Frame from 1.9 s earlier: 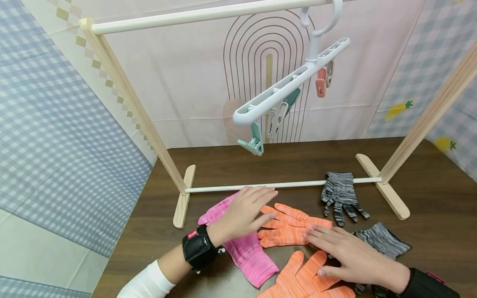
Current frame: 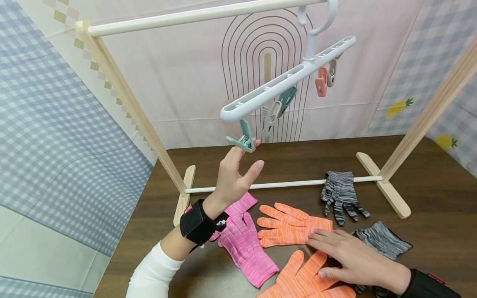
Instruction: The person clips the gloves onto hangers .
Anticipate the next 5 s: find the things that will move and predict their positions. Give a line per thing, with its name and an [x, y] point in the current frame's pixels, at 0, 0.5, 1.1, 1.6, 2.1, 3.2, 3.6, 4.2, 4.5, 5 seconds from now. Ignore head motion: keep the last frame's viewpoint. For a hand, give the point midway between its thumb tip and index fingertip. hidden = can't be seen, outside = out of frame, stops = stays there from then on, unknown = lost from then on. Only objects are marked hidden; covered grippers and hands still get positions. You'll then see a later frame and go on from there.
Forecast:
left hand: [260, 151] [258, 145] [258, 145] [262, 146] [253, 136] [251, 132] [246, 130] [250, 129] [251, 132] [252, 137]

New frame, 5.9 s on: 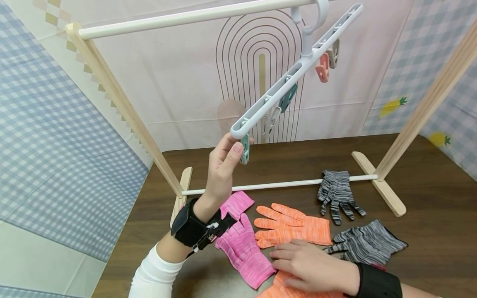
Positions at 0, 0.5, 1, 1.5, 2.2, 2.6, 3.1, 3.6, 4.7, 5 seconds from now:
orange knit glove: [291, 291] [291, 291] [291, 291] [288, 290] [287, 289] [291, 285] [295, 272] [287, 244] [282, 221] [282, 214]
right hand: [277, 275] [273, 278] [273, 276] [274, 275] [281, 280] [288, 270] [294, 258] [290, 239] [290, 216] [291, 209]

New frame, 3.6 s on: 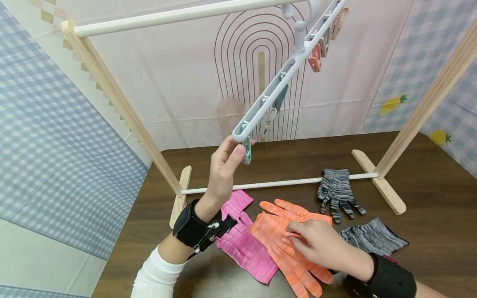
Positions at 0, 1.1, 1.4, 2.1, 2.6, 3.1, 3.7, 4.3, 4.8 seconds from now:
orange knit glove: [285, 248] [280, 226] [280, 218] [279, 209] [280, 204] [280, 202] [279, 203] [278, 201] [275, 201]
left hand: [247, 141] [247, 141] [248, 141] [250, 144] [254, 145] [256, 147] stops
right hand: [290, 238] [289, 216] [290, 208] [293, 202] [293, 197] [293, 196] [294, 197] [291, 193] [287, 188]

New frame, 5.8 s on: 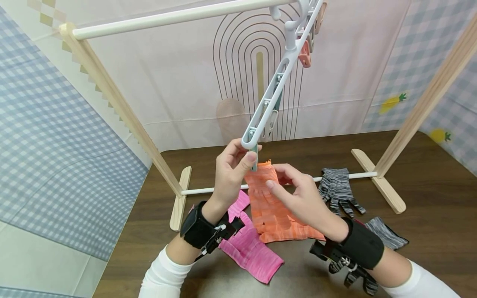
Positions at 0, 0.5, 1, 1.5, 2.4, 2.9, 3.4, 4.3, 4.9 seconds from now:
orange knit glove: [268, 202] [268, 200] [270, 195] [271, 190] [262, 192] [259, 189] [256, 184] [238, 182] [232, 179]
left hand: [256, 149] [257, 148] [257, 148] [257, 149] [250, 146] [243, 144] [236, 141] [222, 138] [210, 139]
right hand: [269, 177] [264, 168] [264, 167] [264, 164] [261, 170] [264, 180] [271, 189] [280, 197] [286, 200]

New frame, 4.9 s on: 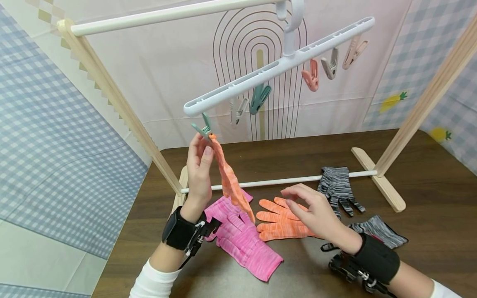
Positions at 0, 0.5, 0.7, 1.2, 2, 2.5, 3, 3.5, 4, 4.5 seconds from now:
left hand: [209, 137] [204, 142] [202, 143] [200, 150] [201, 157] [210, 142] [217, 133] [224, 126] [231, 117] [230, 106]
right hand: [285, 199] [293, 201] [296, 202] [302, 207] [303, 211] stops

